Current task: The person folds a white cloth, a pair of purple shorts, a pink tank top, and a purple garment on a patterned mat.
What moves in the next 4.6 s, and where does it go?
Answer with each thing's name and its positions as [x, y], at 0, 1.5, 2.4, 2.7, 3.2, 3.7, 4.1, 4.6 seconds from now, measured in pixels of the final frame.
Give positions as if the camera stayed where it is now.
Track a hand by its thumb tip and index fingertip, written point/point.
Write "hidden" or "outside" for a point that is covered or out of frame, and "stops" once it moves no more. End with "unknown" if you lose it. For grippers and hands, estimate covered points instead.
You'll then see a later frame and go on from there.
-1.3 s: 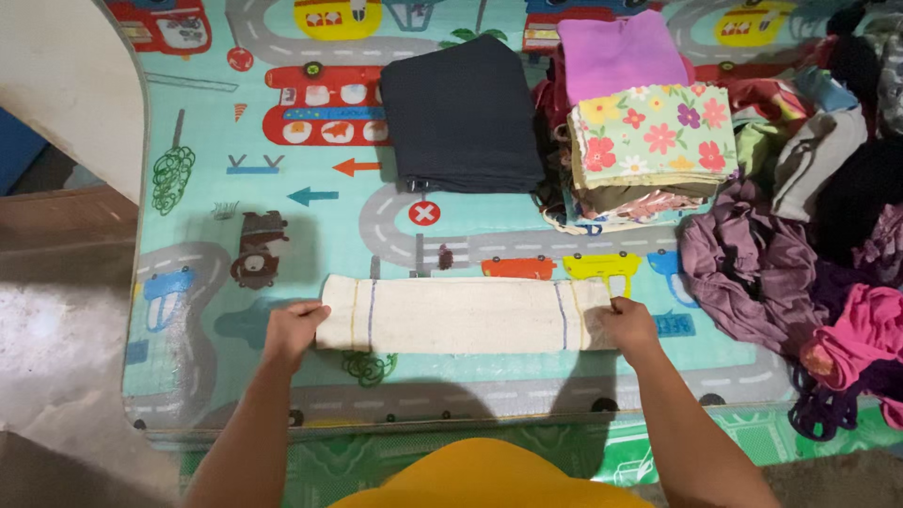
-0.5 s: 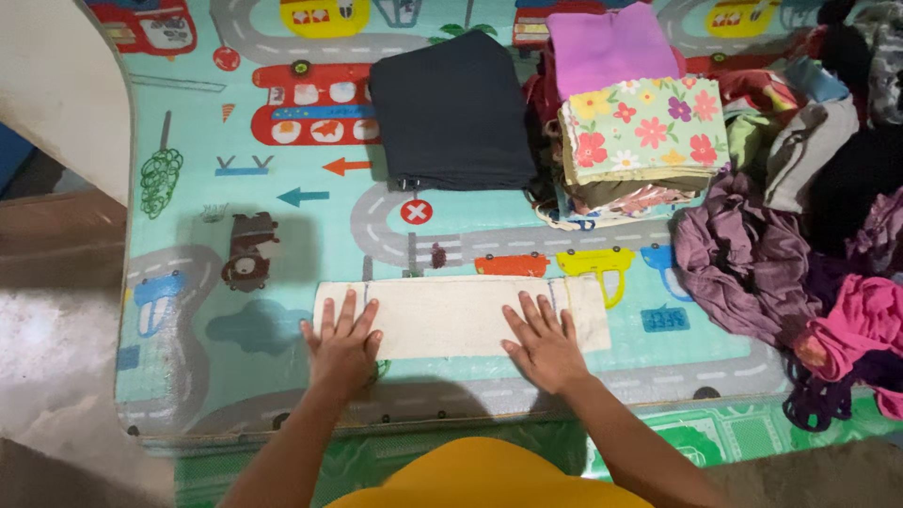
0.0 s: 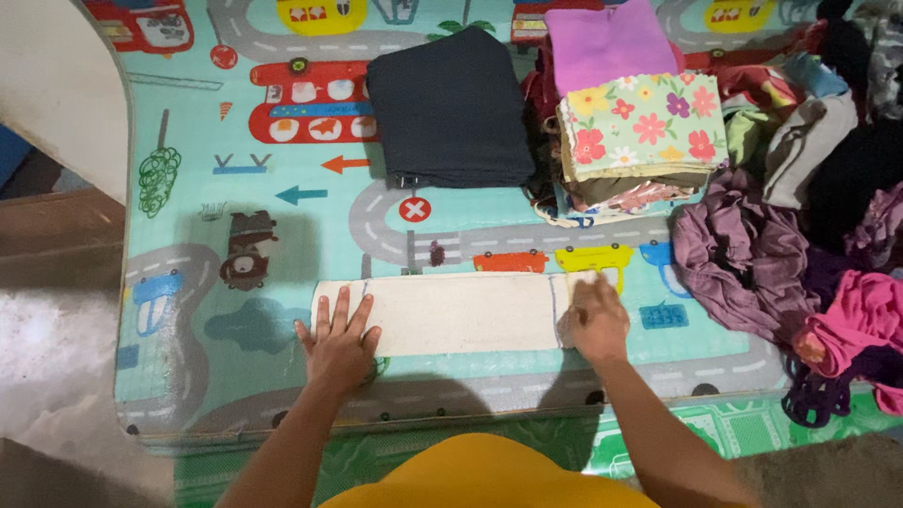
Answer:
white cloth with stripes: [460, 313] [425, 307] [411, 311] stops
left hand: [375, 331]/[367, 299] [400, 283]/[421, 292] [358, 295]/[381, 302] [367, 311]/[372, 306] [356, 300]/[345, 289] [364, 302]/[347, 275] [390, 329]/[384, 293] [367, 321]/[339, 307]
right hand: [569, 308]/[586, 277] [465, 322]/[458, 301] [465, 361]/[454, 292] [483, 346]/[466, 314] [474, 353]/[461, 329] [455, 333]/[451, 294] [446, 342]/[460, 295] [472, 328]/[493, 299]

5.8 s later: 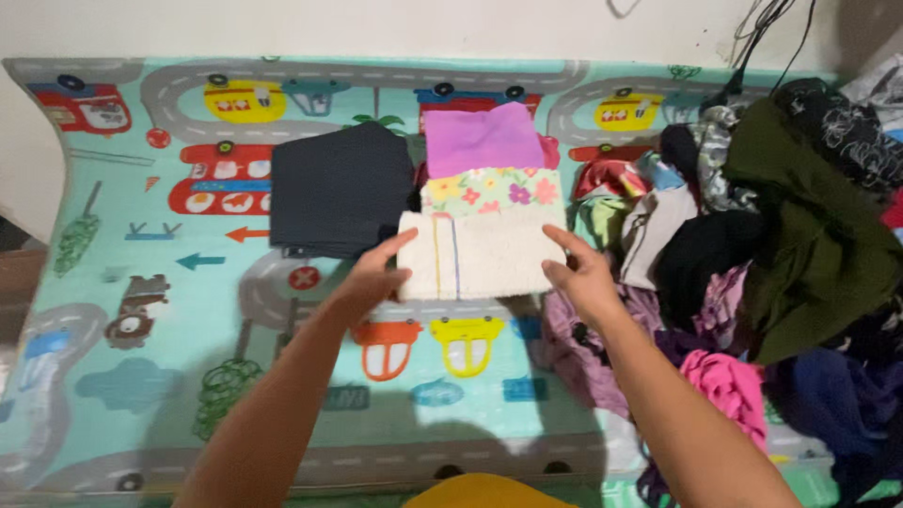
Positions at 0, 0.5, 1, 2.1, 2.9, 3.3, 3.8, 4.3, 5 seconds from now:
white cloth with stripes: [480, 254] [495, 197] [493, 201] stops
purple shorts with black trim: [581, 350] [581, 350] [581, 350] [580, 335] [500, 355] [464, 377] [371, 375] [304, 379] [267, 374]
left hand: [409, 275]/[416, 234] [426, 227]/[428, 187] [422, 224]/[428, 194] [469, 336]/[473, 317] [456, 307]/[463, 313] [411, 330]/[413, 341] [290, 306]/[321, 315] [253, 327]/[306, 320] [218, 399]/[218, 362]
right hand: [544, 268]/[545, 231] [549, 227]/[550, 188] [542, 233]/[546, 199] [542, 337]/[546, 329] [529, 376]/[532, 350] [520, 340]/[523, 355] [465, 356]/[477, 347] [321, 393]/[325, 365] [398, 332]/[407, 336]

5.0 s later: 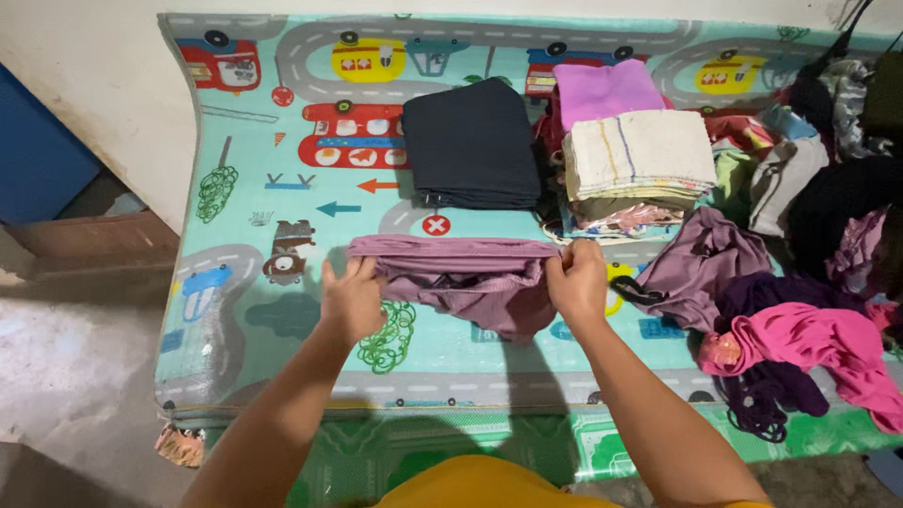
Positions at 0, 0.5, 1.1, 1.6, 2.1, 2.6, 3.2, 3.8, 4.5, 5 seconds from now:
purple shorts with black trim: [463, 282] [445, 307] [441, 299] [447, 304] [458, 291] [466, 323] [463, 286] stops
left hand: [386, 319]/[381, 287] [382, 293]/[370, 266] [365, 302]/[344, 258] [361, 287]/[376, 280] [367, 281]/[368, 260] [367, 283]/[368, 255] [351, 258]/[360, 259] [359, 316]/[358, 317] [422, 358]/[458, 354] [406, 351]/[427, 324]
right hand: [557, 258]/[569, 260] [542, 301]/[529, 301] [530, 297]/[545, 297] [541, 308]/[535, 298] [557, 282]/[568, 267] [566, 294]/[565, 267] [579, 255]/[563, 261] [563, 321]/[565, 312] [540, 384]/[526, 367] [541, 385]/[529, 344]

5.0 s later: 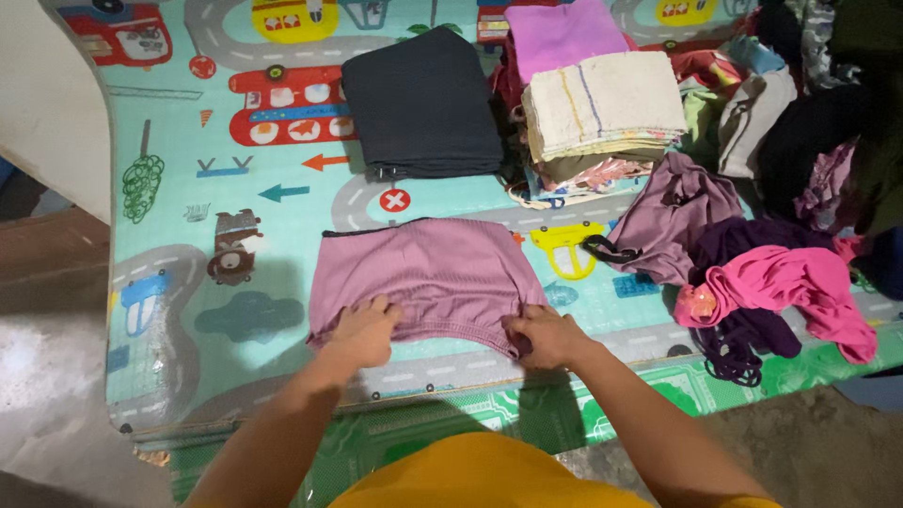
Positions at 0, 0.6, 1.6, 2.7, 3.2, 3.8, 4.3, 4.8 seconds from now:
purple shorts with black trim: [426, 279] [429, 273] [429, 256] [435, 288] [437, 303] [437, 298] [439, 310] [438, 309]
left hand: [379, 347]/[398, 314] [324, 256]/[328, 249] [328, 233]/[342, 229] [336, 342]/[337, 333] [343, 359]/[328, 330] [365, 376]/[379, 357] [375, 386]/[375, 373] [379, 360]/[383, 312]
right hand: [521, 365]/[507, 324] [522, 285]/[525, 280] [549, 216]/[533, 215] [543, 319]/[544, 312] [550, 345]/[550, 331] [521, 381]/[514, 361] [523, 372]/[548, 372] [537, 321]/[561, 294]

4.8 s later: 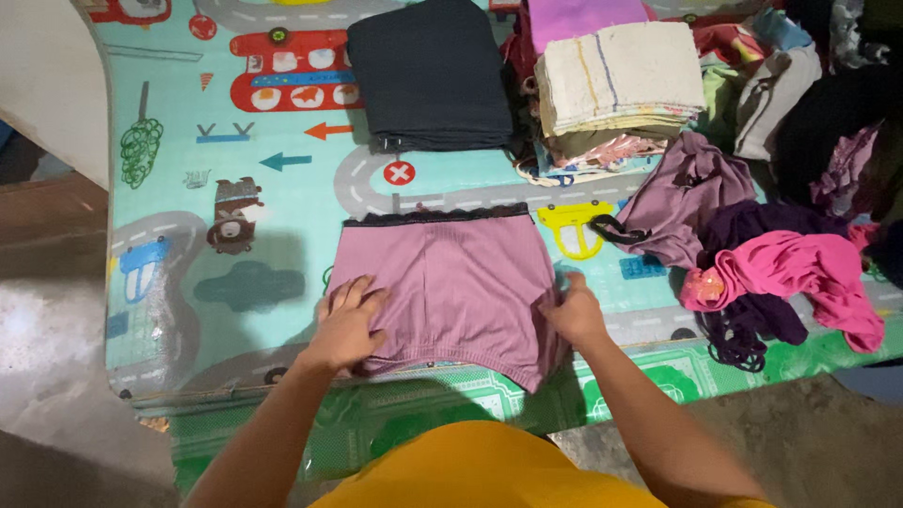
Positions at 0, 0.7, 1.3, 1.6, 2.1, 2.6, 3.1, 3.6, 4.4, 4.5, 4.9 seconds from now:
purple shorts with black trim: [443, 289] [428, 278] [413, 282] [411, 286] [399, 290] [393, 289] [391, 293] [387, 295] [390, 285] [389, 287] [411, 300]
left hand: [382, 339]/[387, 290] [459, 294]/[460, 277] [427, 309]/[425, 281] [414, 324]/[430, 286] [337, 332]/[351, 299] [333, 334]/[349, 313] [347, 294]/[357, 276] [332, 296]/[333, 265] [346, 386]/[359, 338] [351, 381]/[358, 349] [367, 341]/[355, 349]
right hand: [543, 303]/[569, 276] [493, 277]/[495, 274] [447, 285]/[424, 287] [463, 275]/[443, 276] [455, 334]/[453, 328] [453, 367]/[434, 347] [447, 363]/[432, 335] [455, 361]/[434, 336] [456, 339]/[435, 327] [455, 340]/[438, 331] [477, 309]/[462, 306]

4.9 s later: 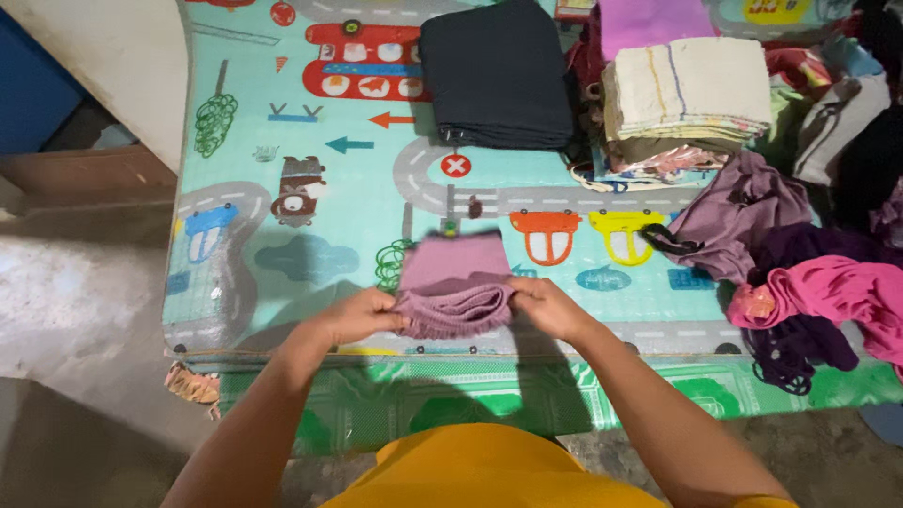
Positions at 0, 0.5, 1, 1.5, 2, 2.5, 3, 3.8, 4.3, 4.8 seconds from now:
purple shorts with black trim: [453, 286] [459, 305] stops
left hand: [407, 322]/[393, 329] [413, 306]/[424, 294] [407, 325]/[411, 324] [429, 337]/[417, 331] [417, 326]/[421, 323] [430, 334]/[424, 334] [433, 336]/[431, 330] [447, 342]/[446, 333] [420, 321]/[411, 325] [423, 323]/[391, 310]
right hand: [517, 301]/[502, 298] [517, 309]/[501, 291] [505, 331]/[494, 298] [507, 335]/[492, 298] [509, 336]/[491, 299] [507, 339]/[490, 298] [508, 343]/[489, 300] [509, 343]/[489, 302] [509, 343]/[489, 301] [492, 316]/[518, 276]

